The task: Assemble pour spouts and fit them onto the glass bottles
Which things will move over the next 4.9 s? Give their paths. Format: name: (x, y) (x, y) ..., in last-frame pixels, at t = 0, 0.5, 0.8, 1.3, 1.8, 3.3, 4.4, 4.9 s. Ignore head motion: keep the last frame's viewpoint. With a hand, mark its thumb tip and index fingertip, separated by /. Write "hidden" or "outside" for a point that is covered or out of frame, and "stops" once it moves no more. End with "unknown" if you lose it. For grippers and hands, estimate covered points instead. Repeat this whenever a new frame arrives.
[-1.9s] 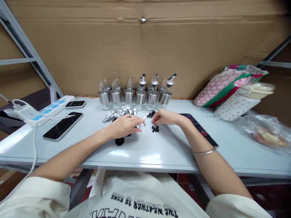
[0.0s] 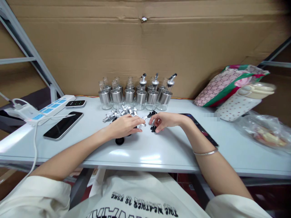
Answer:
silver pour spout body: (143, 121) (144, 120) (144, 120) (144, 120) (144, 120) (147, 104) stops
left hand: (143, 131)/(144, 125) (143, 131)/(144, 125) (143, 131)/(144, 125) (143, 131)/(144, 125) (143, 131)/(144, 125) (119, 113)/(125, 109) (123, 115)/(122, 117) (123, 112)/(123, 114)
right hand: (154, 135)/(149, 126) (147, 126)/(150, 126) (149, 128)/(151, 128) (149, 130)/(150, 129) (154, 134)/(150, 127) (152, 100)/(152, 100) stops

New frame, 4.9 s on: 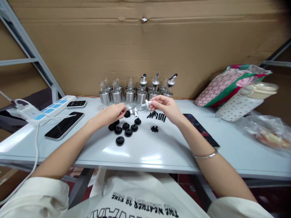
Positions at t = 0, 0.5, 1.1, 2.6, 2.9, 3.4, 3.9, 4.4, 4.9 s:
silver pour spout body: (147, 105) (142, 113) (141, 114) (142, 124) (141, 124) (141, 124) (141, 124) stops
round black spout stopper: (127, 113) (136, 115) (138, 116) (136, 127) (136, 127) (136, 128) (136, 127) (136, 124) (136, 124)
left hand: (123, 112)/(124, 115) (130, 118)/(131, 119) (132, 119)/(136, 117) (133, 128)/(144, 122) (134, 129)/(142, 124) (133, 126)/(142, 125) (133, 126)/(140, 126) (135, 127)/(143, 121) (134, 125)/(140, 122)
right hand: (151, 102)/(151, 102) (144, 110)/(144, 111) (144, 111)/(144, 111) (142, 118)/(142, 119) (143, 119)/(142, 120) (142, 119)/(142, 120) (140, 120)/(141, 120) (141, 117)/(142, 117) (140, 117)/(142, 117)

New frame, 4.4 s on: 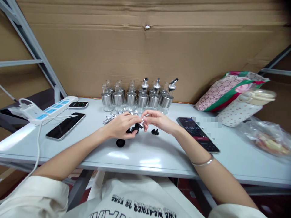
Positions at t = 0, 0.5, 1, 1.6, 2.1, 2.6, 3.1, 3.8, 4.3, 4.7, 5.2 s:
silver pour spout body: (141, 125) (141, 125) (139, 121) (138, 119) (137, 117) (137, 119) (137, 118) (138, 116) (139, 115) hidden hidden
round black spout stopper: (137, 127) (137, 127) (137, 124) (138, 118) (137, 120) (137, 122) (138, 124) (137, 119) (138, 119) hidden hidden
left hand: (136, 129)/(144, 123) (135, 128)/(142, 124) (134, 126)/(142, 121) (138, 122)/(140, 116) (134, 124)/(131, 124) (134, 128)/(129, 128) (135, 128)/(129, 129) (135, 122)/(135, 118) (138, 123)/(139, 116) (139, 125)/(144, 115) (135, 125)/(137, 126)
right hand: (143, 120)/(143, 120) (142, 119)/(143, 120) (140, 118)/(138, 119) (139, 124)/(139, 116) (140, 125)/(136, 117) (140, 128)/(136, 121) (141, 128)/(140, 125) (138, 124)/(143, 118) (138, 121)/(145, 118) (140, 121)/(142, 120) (159, 116)/(158, 117)

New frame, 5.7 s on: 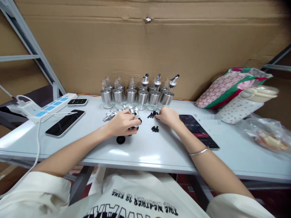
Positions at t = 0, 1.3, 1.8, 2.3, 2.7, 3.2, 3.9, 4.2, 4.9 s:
silver pour spout body: hidden (135, 114) (135, 115) (135, 114) (136, 116) (135, 119) stops
black spout lever cap: hidden (141, 107) (142, 106) (139, 109) (139, 111) (141, 114) (143, 118) (141, 118) (141, 117)
left hand: (136, 124)/(136, 126) (137, 122)/(139, 108) (135, 122)/(138, 100) (135, 121)/(139, 105) (131, 121)/(140, 108) (131, 123)/(141, 109) (131, 126)/(144, 113) stops
right hand: (157, 116)/(160, 116) (142, 112)/(143, 108) (143, 110)/(144, 109) (141, 113)/(142, 113) (141, 114)/(140, 112) (141, 118)/(136, 116) (144, 120)/(137, 117) (142, 119)/(136, 116) (141, 120)/(135, 116)

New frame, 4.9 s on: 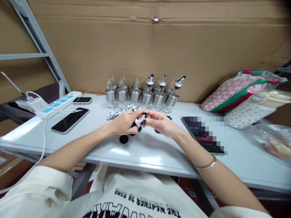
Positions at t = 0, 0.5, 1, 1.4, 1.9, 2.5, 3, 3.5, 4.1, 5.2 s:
silver pour spout body: (139, 121) (139, 121) (140, 122) (142, 125) (141, 122) (141, 123) (163, 108) (171, 110) (169, 111) (160, 114)
round black spout stopper: (135, 124) (134, 124) (135, 125) (137, 127) (136, 125) (136, 126) (160, 114) (161, 113) (162, 112) hidden
black spout lever cap: (145, 117) (145, 116) (145, 119) (148, 120) (148, 117) (149, 118) (165, 100) (177, 107) (176, 109) hidden
glass bottle with steel sleeve: (135, 96) (135, 96) (135, 96) (135, 96) (135, 96) (135, 96) (135, 96) (136, 94) (158, 141) (147, 141)
left hand: (133, 126)/(147, 112) (134, 126)/(146, 112) (134, 126)/(149, 113) (136, 128)/(149, 115) (135, 127)/(150, 112) (135, 129)/(148, 115) (136, 93)/(136, 79) (138, 81)/(135, 75) (163, 127)/(162, 120) (160, 127)/(156, 121)
right hand: (145, 120)/(139, 116) (144, 126)/(139, 119) (145, 126)/(140, 119) (148, 128)/(141, 122) (140, 124)/(141, 120) (143, 128)/(141, 121) (163, 96)/(158, 107) (169, 96)/(173, 108) (175, 96)/(177, 94) (147, 103)/(154, 102)

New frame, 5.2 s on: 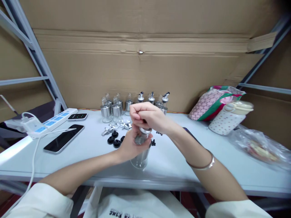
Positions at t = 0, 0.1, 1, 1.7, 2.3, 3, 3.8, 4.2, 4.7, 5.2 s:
silver pour spout body: (145, 129) (145, 130) (145, 128) (125, 85) (128, 95) stops
black spout lever cap: hidden hidden (145, 120) (124, 79) (128, 92) stops
glass bottle with steel sleeve: (140, 154) (141, 155) (142, 153) (128, 104) (129, 110) stops
silver pour spout body: hidden hidden hidden hidden hidden hidden (134, 128) (136, 130) (140, 130) (137, 129)
left hand: (151, 140)/(148, 134) (151, 140)/(150, 138) (150, 137)/(147, 126) (127, 91)/(125, 85) (129, 101)/(128, 97) (124, 118)/(129, 116) (136, 135)/(132, 132) (139, 137)/(136, 133) (139, 139)/(141, 134) (137, 136)/(139, 131)
right hand: (137, 120)/(142, 119) (135, 122)/(140, 120) (158, 100)/(145, 104) (170, 99)/(164, 102) (170, 106)/(173, 102) (161, 112)/(163, 109) (142, 121)/(142, 125) (139, 126)/(140, 130) (143, 126)/(145, 132) (156, 143)/(153, 141)

